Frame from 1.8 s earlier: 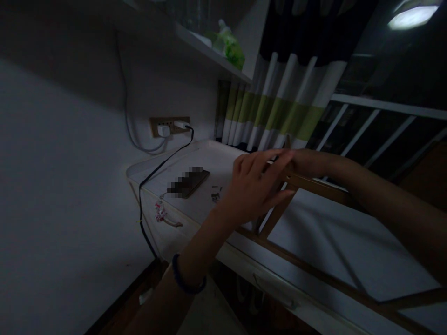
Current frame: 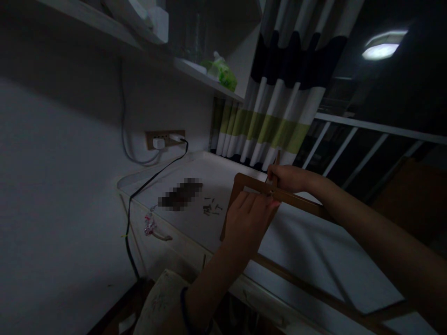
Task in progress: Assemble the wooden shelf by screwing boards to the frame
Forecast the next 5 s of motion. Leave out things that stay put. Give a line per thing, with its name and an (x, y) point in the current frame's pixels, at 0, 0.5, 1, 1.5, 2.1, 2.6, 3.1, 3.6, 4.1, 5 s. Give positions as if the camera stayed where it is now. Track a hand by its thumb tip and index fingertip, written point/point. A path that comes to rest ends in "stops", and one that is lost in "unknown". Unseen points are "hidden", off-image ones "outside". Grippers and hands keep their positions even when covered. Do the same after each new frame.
wooden side frame: (312, 208) (312, 208) (312, 208) (312, 208) (312, 208) (314, 211) (314, 212) (314, 212) (315, 212) (295, 204)
wooden shelf board: (271, 179) (272, 179) (273, 178) (272, 181) (272, 182) (268, 192) stops
left hand: (278, 203)/(273, 205) (281, 197)/(271, 197) (282, 198)/(270, 187) (280, 206)/(274, 187) (272, 197)/(277, 189) (277, 213)/(279, 184) (278, 212)/(272, 194) stops
right hand: (275, 185)/(270, 181) (274, 187)/(269, 182) (273, 187)/(269, 181) (272, 185)/(269, 181) (274, 186)/(269, 181) (273, 185)/(268, 180) (268, 188)/(266, 179) (269, 188)/(266, 179) (279, 169)/(271, 162) (305, 216)/(307, 200)

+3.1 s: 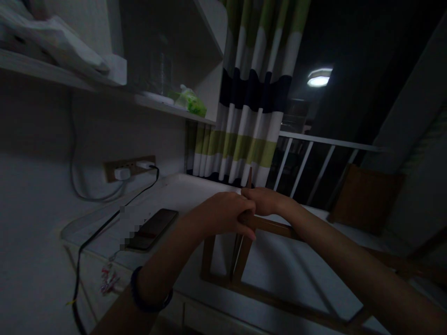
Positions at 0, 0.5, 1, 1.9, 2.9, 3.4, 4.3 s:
wooden side frame: (288, 232) (288, 232) (288, 232) (271, 226) (291, 233) stops
small metal hex key: hidden hidden hidden hidden (243, 242) (248, 239) (243, 231)
left hand: (254, 241)/(248, 221) (254, 241)/(248, 223) (254, 242)/(247, 223) (252, 240)/(248, 221) (254, 237)/(246, 222) (249, 235)/(246, 221) (247, 230)/(247, 221)
right hand: (245, 213)/(243, 203) (245, 212)/(242, 203) (253, 192)/(245, 185) (275, 248)/(274, 232) (271, 267)/(242, 255) (264, 260)/(253, 260) (258, 250)/(248, 248)

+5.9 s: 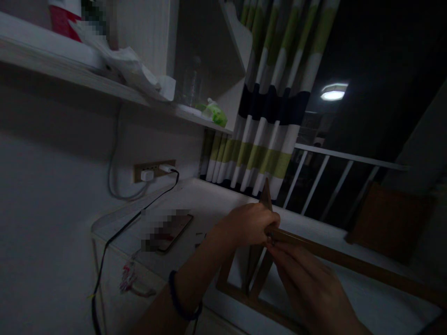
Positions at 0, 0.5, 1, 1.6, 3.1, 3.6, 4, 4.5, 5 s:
wooden side frame: (323, 251) (323, 252) (325, 252) (333, 256) (325, 253) (325, 253) (325, 252) (326, 254) (347, 262)
small metal hex key: (267, 242) (259, 244) (257, 242) (270, 236) (270, 243) (268, 242) (266, 239) hidden hidden
left hand: (268, 233)/(271, 233) (268, 233)/(271, 234) (270, 238)/(273, 235) (271, 243)/(273, 236) (274, 249)/(273, 235) (272, 245)/(273, 233) (265, 236)/(274, 234) (262, 237)/(272, 235) (273, 246)/(271, 237)
right hand: (288, 268)/(268, 248) (276, 259)/(266, 246) (273, 254)/(264, 245) (275, 242)/(275, 230) (283, 272)/(270, 265) (282, 270)/(258, 255) (261, 258)/(253, 255) (261, 243)/(254, 242) (278, 229)/(280, 229)

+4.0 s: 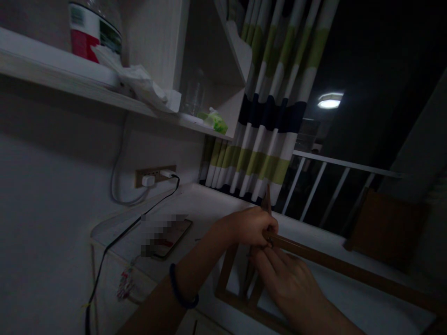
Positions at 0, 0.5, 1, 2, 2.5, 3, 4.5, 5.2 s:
wooden side frame: (321, 259) (323, 260) (342, 268) (323, 259) (316, 255) stops
left hand: (264, 243)/(273, 241) (261, 243)/(271, 241) (272, 252)/(270, 243) (263, 250)/(275, 240) (267, 230)/(275, 240) stops
right hand: (260, 264)/(253, 261) (260, 249)/(253, 248) (276, 235)/(278, 235) (292, 281)/(274, 272) unknown

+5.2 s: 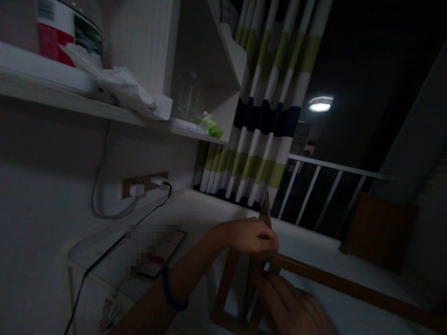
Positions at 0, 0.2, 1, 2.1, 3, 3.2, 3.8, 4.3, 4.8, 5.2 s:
wooden side frame: (319, 276) (319, 276) (351, 288) (321, 276) (323, 277) (323, 277) (321, 276) (321, 276) (316, 276) (317, 277)
small metal hex key: (267, 266) (266, 266) hidden (266, 270) (278, 266) (274, 271) (266, 267) (267, 269) hidden hidden
right hand: (267, 300)/(254, 279) (267, 292)/(253, 276) (274, 258)/(275, 253) (274, 301)/(251, 274) (291, 301)/(285, 274) (287, 305)/(277, 279) (262, 302)/(245, 272) (259, 293)/(246, 267) (256, 287)/(245, 266) (267, 273)/(251, 253)

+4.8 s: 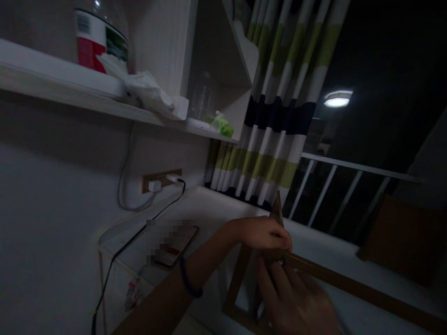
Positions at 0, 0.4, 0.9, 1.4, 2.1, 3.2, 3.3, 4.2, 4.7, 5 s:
wooden side frame: (332, 277) (334, 279) (346, 285) (359, 291) (278, 291) (277, 294) (277, 294) (278, 294) (380, 295) (379, 294)
left hand: (286, 245)/(289, 258) (288, 248)/(288, 257) (283, 249)/(287, 257) (276, 251)/(284, 256) (289, 248)/(282, 256) (286, 246)/(283, 256) (284, 245)/(282, 256) (283, 244)/(282, 255) (287, 245)/(281, 256) (289, 245)/(283, 257)
right hand: (270, 282)/(259, 261) (281, 270)/(264, 249) (291, 267)/(266, 242) (282, 251)/(273, 241) (300, 263)/(291, 239) (302, 258)/(297, 258) (294, 262)/(294, 262) (293, 264)/(292, 266) (293, 263)/(295, 268) (293, 264)/(295, 268)

